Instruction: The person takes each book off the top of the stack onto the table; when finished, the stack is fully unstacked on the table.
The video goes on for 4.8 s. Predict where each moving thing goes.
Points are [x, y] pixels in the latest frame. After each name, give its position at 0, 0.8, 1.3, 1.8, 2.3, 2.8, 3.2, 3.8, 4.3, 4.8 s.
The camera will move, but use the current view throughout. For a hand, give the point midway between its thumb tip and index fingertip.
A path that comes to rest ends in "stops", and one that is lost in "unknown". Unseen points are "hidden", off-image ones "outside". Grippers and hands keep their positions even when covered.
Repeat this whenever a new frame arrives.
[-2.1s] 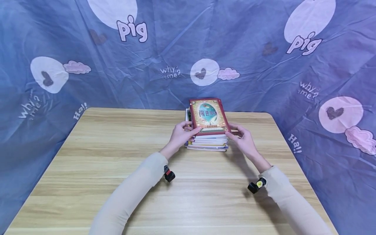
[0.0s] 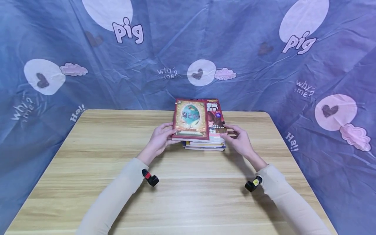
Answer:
dark red book with teal globe cover: [191, 119] [165, 121] [165, 125] [165, 125] [161, 126] stops
red Sherlock Holmes comic book: [215, 116] [215, 116] [215, 116] [215, 116] [215, 116] [215, 116] [215, 116] [205, 115] [203, 117] [197, 117]
left hand: [177, 127] [153, 128] [155, 131] [154, 133] [150, 132] [173, 124] [190, 125] [197, 126] [194, 127] [187, 126]

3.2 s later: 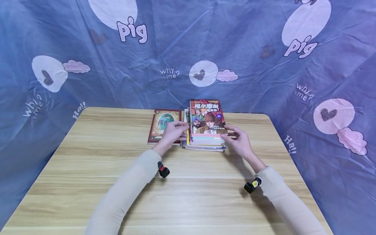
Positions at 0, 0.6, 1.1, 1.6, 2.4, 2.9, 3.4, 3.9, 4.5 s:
red Sherlock Holmes comic book: [207, 116] [207, 116] [205, 117] [199, 118] [164, 108] [135, 110] [130, 121] [132, 123] [132, 125]
left hand: [191, 125] [198, 126] [195, 127] [188, 126] [150, 118] [119, 120] [115, 128] [115, 130] [120, 126]

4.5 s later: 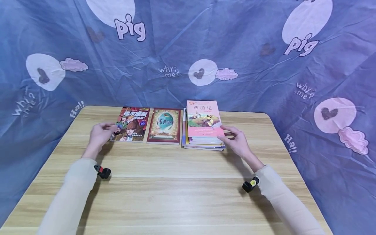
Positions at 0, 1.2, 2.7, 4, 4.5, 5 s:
pink Journey to the West book: [204, 118] [204, 118] [184, 115] [105, 116] [99, 119] [94, 122]
left hand: [119, 125] [194, 126] [169, 121] [84, 126] unknown

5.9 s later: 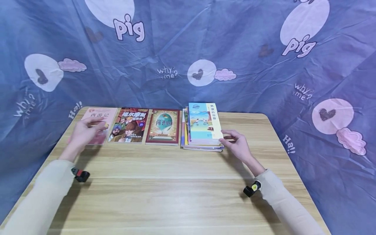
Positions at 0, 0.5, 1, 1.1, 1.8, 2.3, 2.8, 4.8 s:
light blue and cream book: [205, 121] [205, 121] [205, 121] [205, 121] [205, 121] [194, 120] [174, 124] [64, 178]
left hand: [106, 120] [161, 125] [192, 128] [194, 128] [196, 129] [184, 128] [161, 133] [37, 195]

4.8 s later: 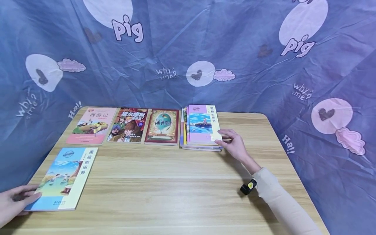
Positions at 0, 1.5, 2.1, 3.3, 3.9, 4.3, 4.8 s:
purple book with whale picture: [204, 123] [204, 123] [204, 124] [237, 127] stops
left hand: [36, 194] [183, 135] [191, 135] stops
right hand: [222, 137] [222, 137] [221, 129] [253, 133] [254, 133] [227, 129] [224, 133]

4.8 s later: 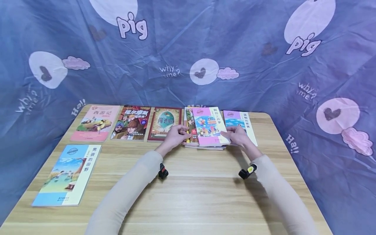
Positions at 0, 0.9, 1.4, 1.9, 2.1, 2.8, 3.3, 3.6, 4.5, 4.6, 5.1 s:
pink and cream book with colorful picture: [211, 126] [254, 172] [253, 177] stops
Sherlock Holmes comic with blue-jacketed boy: [191, 123] [191, 123] [191, 123] [204, 125] [204, 125] [185, 135] [134, 162] [117, 174] stops
left hand: [194, 133] [193, 134] [194, 132] [194, 132] [193, 132] [173, 140] [116, 170] [99, 181] [186, 134] [190, 132] [192, 132]
right hand: [227, 132] [273, 180] [272, 186] [244, 146] [234, 134] [224, 130] stops

